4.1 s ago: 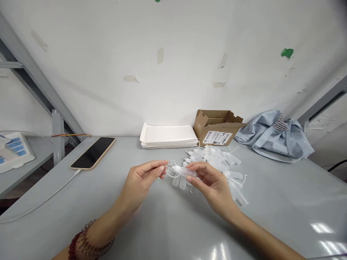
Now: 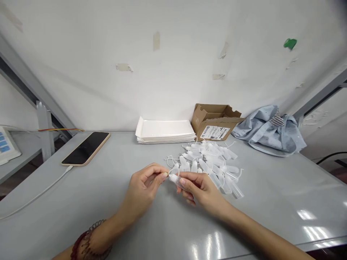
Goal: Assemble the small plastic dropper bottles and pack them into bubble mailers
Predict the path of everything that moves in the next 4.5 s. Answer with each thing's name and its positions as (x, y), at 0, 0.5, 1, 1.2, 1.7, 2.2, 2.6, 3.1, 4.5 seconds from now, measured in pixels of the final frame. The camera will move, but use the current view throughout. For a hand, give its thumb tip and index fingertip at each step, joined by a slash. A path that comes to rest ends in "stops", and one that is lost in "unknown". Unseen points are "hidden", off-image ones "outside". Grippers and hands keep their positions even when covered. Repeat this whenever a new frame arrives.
small translucent dropper bottle: (179, 181) (157, 165) (143, 162) (140, 162) (127, 162) stops
small translucent dropper bottle: hidden hidden (189, 158) (191, 153) (185, 159) (180, 164) (180, 171) (180, 172) (177, 182)
left hand: (167, 173)/(170, 179) (151, 153)/(151, 157) (142, 153)/(142, 146) (150, 154)/(150, 147) (161, 161)/(162, 160) (156, 155)/(158, 163) (159, 160)/(161, 170) (159, 159)/(160, 171) (165, 172)/(165, 184)
right hand: (179, 178)/(179, 191) (187, 165)/(184, 163) (186, 166)/(181, 163) (192, 161)/(184, 156) (192, 168)/(180, 164) (189, 173)/(177, 170) (189, 179)/(174, 179) (189, 181)/(174, 181) (180, 188)/(175, 188)

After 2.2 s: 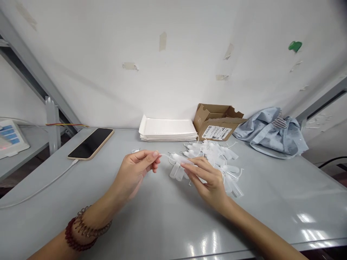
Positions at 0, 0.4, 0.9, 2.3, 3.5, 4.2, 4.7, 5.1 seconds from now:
small translucent dropper bottle: (182, 160) (181, 167) (181, 168) (179, 178) (143, 160) stops
small translucent dropper bottle: (174, 170) (174, 170) (174, 170) (174, 170) hidden (183, 166) (186, 164) (185, 167)
left hand: (159, 151)/(161, 159) (162, 156)/(163, 166) (162, 156)/(162, 167) (167, 168)/(167, 179) (143, 144)/(140, 140) (167, 164)/(169, 171) (167, 166)/(170, 170) (165, 162)/(166, 166)
right hand: (191, 169)/(179, 166) (190, 175)/(176, 174) (190, 177)/(176, 176) (181, 184)/(177, 183) (179, 180)/(175, 179) (188, 169)/(183, 171) (190, 168)/(186, 169) (188, 172)/(187, 169)

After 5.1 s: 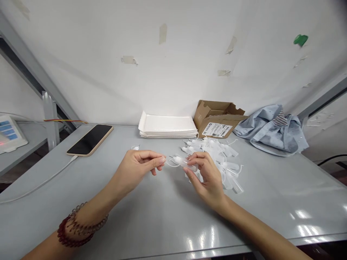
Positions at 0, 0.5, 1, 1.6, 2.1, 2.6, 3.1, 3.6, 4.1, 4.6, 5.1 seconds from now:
small translucent dropper bottle: (185, 163) (184, 164) (184, 165) (182, 167) (180, 170) (150, 155) (155, 156) (162, 160) stops
small translucent dropper bottle: hidden hidden hidden hidden hidden hidden (184, 168) (186, 169) (190, 164) (189, 162) (183, 167)
left hand: (165, 158)/(166, 162) (168, 161)/(171, 167) (167, 162)/(171, 168) (167, 167)/(173, 173) (166, 168)/(172, 174) (149, 155)/(146, 163) (152, 169)/(148, 178) (165, 175)/(172, 172) (167, 167)/(166, 168) (168, 165)/(168, 171) (166, 161)/(168, 165)
right hand: (188, 168)/(188, 165) (189, 170)/(188, 167) (189, 169)/(187, 168) (191, 170)/(182, 174) (187, 174)/(179, 176) (186, 167)/(187, 164) (182, 173)/(182, 172) (184, 171)/(181, 165) (186, 166)/(185, 159) (186, 167)/(186, 155) (185, 171)/(177, 162)

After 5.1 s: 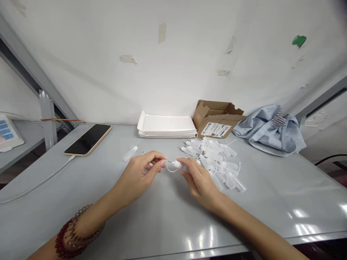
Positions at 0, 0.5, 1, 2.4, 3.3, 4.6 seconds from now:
small translucent dropper bottle: (182, 167) (182, 167) (182, 168) (170, 169) (161, 161) (164, 157)
small translucent dropper bottle: hidden hidden hidden (191, 171) (187, 169) (185, 175)
left hand: (165, 161)/(167, 165) (164, 162)/(167, 167) (164, 162)/(167, 167) (157, 174)/(153, 182) (152, 172)/(148, 180) (166, 163)/(171, 165)
right hand: (184, 171)/(176, 162) (184, 172)/(176, 163) (185, 173)/(175, 164) (192, 157)/(190, 155) (186, 169)/(188, 169) (184, 176)/(178, 169)

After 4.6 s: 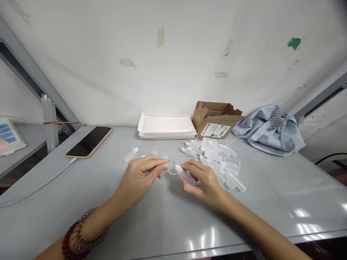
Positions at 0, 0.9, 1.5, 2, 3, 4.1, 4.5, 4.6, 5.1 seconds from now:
small translucent dropper bottle: (185, 175) (185, 174) (186, 175) (185, 180) (177, 175) (166, 159) stops
small translucent dropper bottle: hidden hidden hidden hidden (194, 170) (186, 170) (185, 172) (185, 172) (188, 178)
left hand: (166, 164)/(171, 166) (167, 165)/(172, 171) (169, 166)/(173, 175) (170, 172)/(175, 182) (165, 175)/(162, 185) (167, 170)/(166, 162) (167, 167)/(171, 167) (167, 166)/(170, 170) (169, 168)/(171, 175)
right hand: (184, 177)/(178, 170) (187, 178)/(178, 171) (187, 178)/(178, 172) (183, 182)/(178, 177) (189, 162)/(188, 160) (183, 172)/(183, 168) (182, 173)/(181, 169) (182, 174)/(181, 170) (184, 178)/(179, 174)

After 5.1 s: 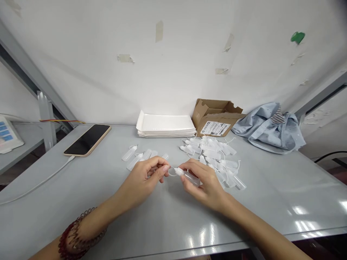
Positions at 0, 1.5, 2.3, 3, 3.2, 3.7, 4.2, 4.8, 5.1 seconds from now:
small translucent dropper bottle: (187, 176) (188, 177) (189, 177) (189, 179) (189, 181) (189, 186) (192, 178) (169, 168) (161, 164)
left hand: (168, 166)/(170, 174) (171, 168)/(171, 178) (171, 169)/(171, 179) (171, 173)/(173, 181) (170, 174)/(172, 184) (170, 180)/(174, 190) (171, 177)/(177, 174) (162, 174)/(159, 183) (155, 172)/(152, 184)
right hand: (183, 176)/(177, 173) (185, 176)/(180, 175) (185, 177)/(179, 176) (185, 179)/(180, 178) (185, 181)/(180, 179) (185, 187)/(185, 183) (187, 177)/(189, 174) (191, 158)/(186, 155) (188, 163)/(183, 158)

